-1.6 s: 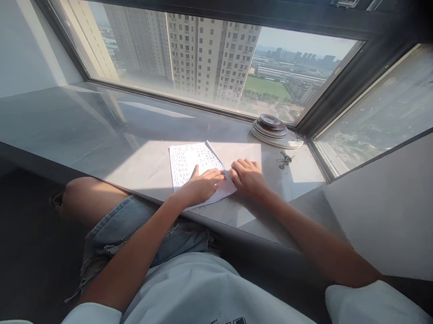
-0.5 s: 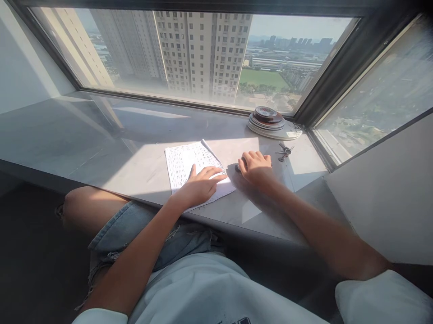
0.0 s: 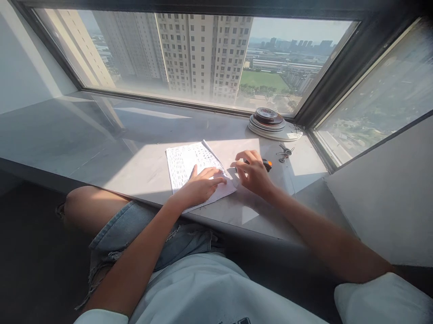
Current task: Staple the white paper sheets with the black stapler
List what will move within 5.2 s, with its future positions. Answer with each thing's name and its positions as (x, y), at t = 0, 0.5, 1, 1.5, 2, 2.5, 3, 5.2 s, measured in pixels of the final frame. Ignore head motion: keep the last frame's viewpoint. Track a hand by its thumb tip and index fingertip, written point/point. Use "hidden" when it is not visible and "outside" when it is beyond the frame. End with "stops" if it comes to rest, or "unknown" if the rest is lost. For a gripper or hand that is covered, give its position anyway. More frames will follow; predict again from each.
black stapler: (258, 164) (258, 164) (258, 164) (258, 164) (258, 164) (258, 164) (254, 164) (198, 160)
left hand: (216, 185)/(225, 184) (215, 184)/(222, 176) (216, 185)/(222, 177) (215, 184)/(221, 180) (215, 184)/(221, 178) (216, 185)/(222, 183) (217, 185)/(222, 172) (182, 176)/(178, 156)
right hand: (240, 167)/(231, 169) (238, 182)/(225, 185) (242, 188)/(232, 197) (242, 188)/(233, 197) (242, 184)/(234, 192) (244, 188)/(238, 195) (246, 170)/(241, 176) (205, 159)/(195, 160)

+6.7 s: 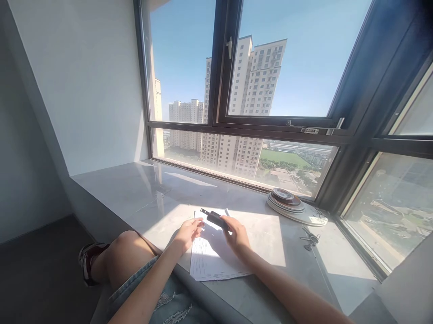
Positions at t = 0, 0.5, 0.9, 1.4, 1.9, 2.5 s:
small strip of staples: hidden hidden hidden hidden (247, 217) (240, 210)
left hand: (201, 219)/(203, 220) (214, 232)/(211, 243) (215, 232)/(211, 244) (214, 233)/(211, 244) (216, 243)/(212, 247) (207, 223)/(207, 229)
right hand: (225, 227)/(218, 219) (215, 238)/(210, 233) (214, 236)/(210, 236) (222, 224)/(221, 227) (249, 218)/(245, 220) (246, 216)/(243, 211)

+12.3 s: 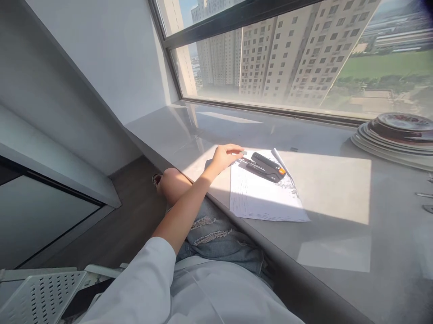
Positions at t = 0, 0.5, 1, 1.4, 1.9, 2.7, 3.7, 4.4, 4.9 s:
black stapler: (265, 167) (265, 167) (265, 167) (265, 167) (265, 167) (265, 166) (269, 163) (276, 175) (287, 179)
white paper sheets: (264, 187) (264, 187) (264, 187) (264, 187) (264, 187) (264, 187) (264, 187) (275, 199) (297, 200)
left hand: (245, 155)/(246, 150) (242, 157)/(245, 158) (243, 156)/(247, 158) (243, 156)/(246, 158) (243, 156)/(245, 158) (244, 157)/(246, 158) (252, 175)/(256, 156) (229, 163)/(228, 157) (230, 165)/(230, 156)

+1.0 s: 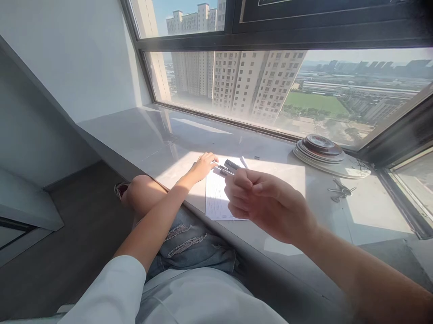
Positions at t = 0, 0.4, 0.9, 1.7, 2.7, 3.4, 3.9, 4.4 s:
black stapler: (229, 168) (229, 168) (229, 168) (235, 173) (238, 170) (244, 180) (252, 182) (252, 182)
white paper sheets: (223, 191) (223, 191) (223, 191) (223, 191) (223, 191) (241, 203) (258, 202) (246, 189)
left hand: (216, 164)/(219, 165) (216, 164)/(219, 166) (216, 164)/(218, 165) (217, 165)/(218, 166) (225, 181)/(227, 164) (204, 171)/(202, 165) (204, 173)/(204, 164) (191, 166)/(194, 159)
right hand: (248, 191)/(256, 193) (242, 200)/(252, 200) (234, 214)/(241, 214) (245, 162)/(247, 161) (234, 174)/(234, 171) (249, 183)/(251, 178) (266, 163)/(267, 163) (237, 161)/(238, 157)

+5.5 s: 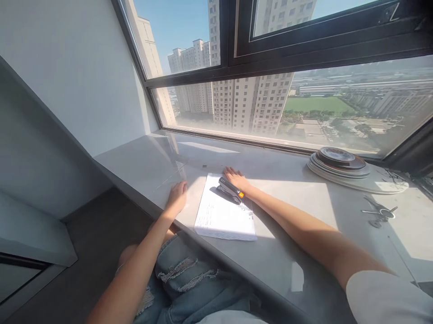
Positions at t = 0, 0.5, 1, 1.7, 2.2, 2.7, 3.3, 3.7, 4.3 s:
black stapler: (230, 191) (222, 164) (222, 177) (212, 165) (228, 172) (273, 191) (258, 200) (238, 205) (223, 207)
white paper sheets: (225, 211) (235, 213) stops
left hand: (184, 187)/(189, 184) (221, 174)/(222, 177) (224, 180)/(226, 183) (223, 180)/(228, 184) (217, 183)/(224, 185) (224, 208)/(222, 192) (225, 211)/(221, 195) (225, 204)/(218, 187) (220, 191)/(221, 192)
right hand: (223, 179)/(222, 174) (239, 197)/(240, 191) (238, 197)/(244, 198) (239, 195)/(240, 188) (238, 196)/(239, 186) (238, 196)/(237, 190) (246, 190)/(238, 188) (237, 199)/(236, 193) (240, 199)/(231, 200)

